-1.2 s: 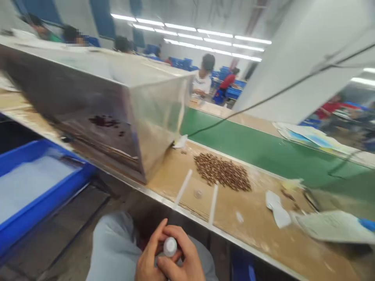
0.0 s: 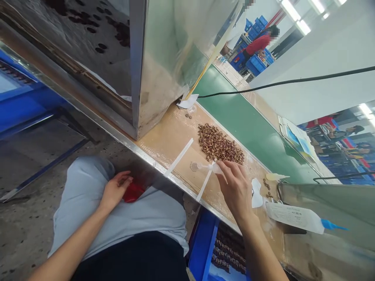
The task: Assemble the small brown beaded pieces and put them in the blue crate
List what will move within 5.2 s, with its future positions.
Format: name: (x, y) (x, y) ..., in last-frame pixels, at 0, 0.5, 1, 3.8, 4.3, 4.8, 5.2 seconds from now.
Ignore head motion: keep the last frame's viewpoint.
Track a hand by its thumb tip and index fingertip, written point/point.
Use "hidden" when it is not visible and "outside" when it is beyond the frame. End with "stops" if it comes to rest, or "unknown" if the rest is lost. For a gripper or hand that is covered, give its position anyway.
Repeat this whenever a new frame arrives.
right hand: (221, 171)/(216, 162) (221, 170)/(215, 161) (221, 170)/(214, 159) (184, 192)/(175, 197) (262, 185)/(263, 185) (251, 182)/(256, 181) (258, 183)/(263, 182)

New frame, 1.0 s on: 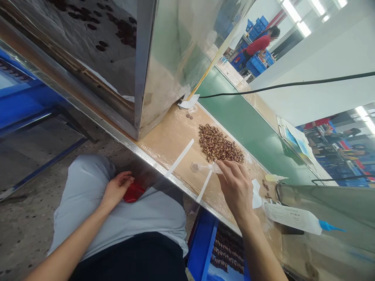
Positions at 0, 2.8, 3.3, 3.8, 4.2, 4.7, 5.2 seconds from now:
right hand: (222, 171)/(215, 160) (186, 193)/(175, 198) (261, 186)/(262, 186) (250, 183)/(255, 182) (257, 184)/(262, 183) (284, 192)/(279, 186) (232, 183)/(228, 183)

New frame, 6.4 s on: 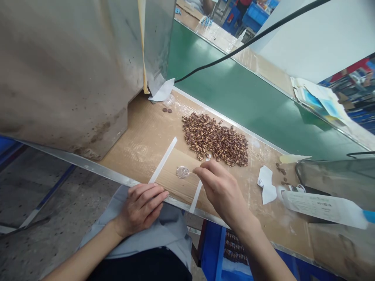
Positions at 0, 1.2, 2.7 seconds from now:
right hand: (207, 173)/(194, 174) (210, 176)/(198, 178) (208, 181)/(199, 179)

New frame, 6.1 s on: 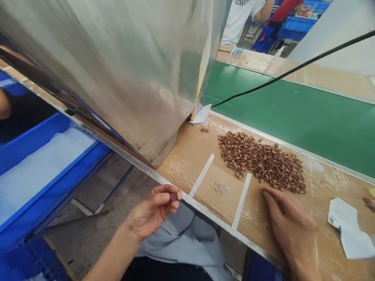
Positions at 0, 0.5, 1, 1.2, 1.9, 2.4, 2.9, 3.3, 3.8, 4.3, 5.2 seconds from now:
small brown round disc: (173, 197) (195, 190) (201, 179) (200, 179) (199, 181) (200, 181) (200, 180) (199, 180) (200, 180) (199, 181) (217, 201)
small brown beaded piece: hidden hidden (233, 188) (229, 187) (225, 188) (225, 188) (226, 190) (225, 192) (227, 192) (225, 192) (231, 204)
left hand: (170, 198)/(174, 195) (193, 189)/(195, 185) (200, 179)/(203, 175) (200, 180)/(203, 176) (200, 181)/(204, 177) (200, 181)/(204, 177) (199, 181)/(204, 177) (200, 181)/(204, 178) (200, 182)/(204, 178) (200, 182)/(204, 178) (218, 200)/(222, 198)
right hand: (269, 194)/(266, 189) (270, 193)/(268, 190) (238, 190)/(237, 188) (234, 188)/(231, 187) (231, 189)/(227, 188) (230, 190)/(225, 188) (230, 191)/(228, 190) (230, 193)/(227, 192) (232, 195)/(230, 193) (231, 193)/(225, 193) (238, 200)/(238, 196)

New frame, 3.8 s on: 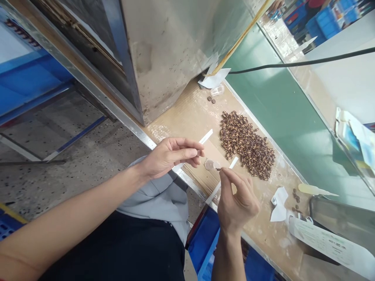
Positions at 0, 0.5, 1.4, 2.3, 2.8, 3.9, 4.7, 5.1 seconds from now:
small brown round disc: (199, 152) (198, 152) (217, 178) (226, 185) (200, 154) (200, 154) (213, 177) (210, 171)
small brown beaded piece: (219, 169) (217, 169) (232, 183) (235, 182) (231, 162) (221, 174) (244, 182) (234, 172)
left hand: (200, 154)/(204, 151) (201, 154)/(205, 151) (221, 178)/(220, 175) (234, 181)/(226, 183) (202, 152)/(196, 151) (202, 152)/(196, 151) (219, 176)/(210, 175) (214, 170)/(207, 169)
right hand: (222, 172)/(221, 171) (223, 171)/(218, 170) (243, 180)/(240, 177) (249, 181)/(239, 177) (238, 166)/(235, 163) (226, 178)/(223, 176) (249, 184)/(249, 181) (239, 176)/(240, 173)

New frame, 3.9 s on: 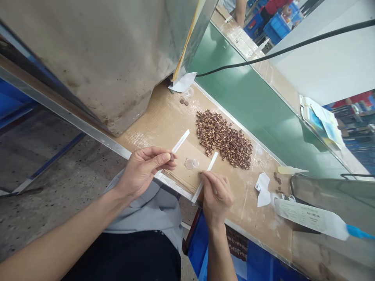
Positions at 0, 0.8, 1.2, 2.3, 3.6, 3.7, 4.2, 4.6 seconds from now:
small brown round disc: (172, 157) (185, 177) (182, 172) (198, 183) stops
small brown beaded piece: (200, 173) (219, 176) (207, 169) (209, 183) (202, 184) stops
left hand: (172, 155)/(169, 155) (188, 175)/(184, 175) (185, 170)/(182, 171) (201, 179)/(196, 183) (200, 180)/(194, 182) (200, 180)/(194, 182) (204, 181)/(197, 183) (204, 182)/(196, 183)
right hand: (206, 176)/(203, 174) (223, 177)/(223, 174) (212, 171)/(213, 169) (217, 181)/(216, 178) (205, 186)/(207, 185) (205, 187)/(207, 186) (202, 189)/(206, 189) (205, 190)/(207, 189)

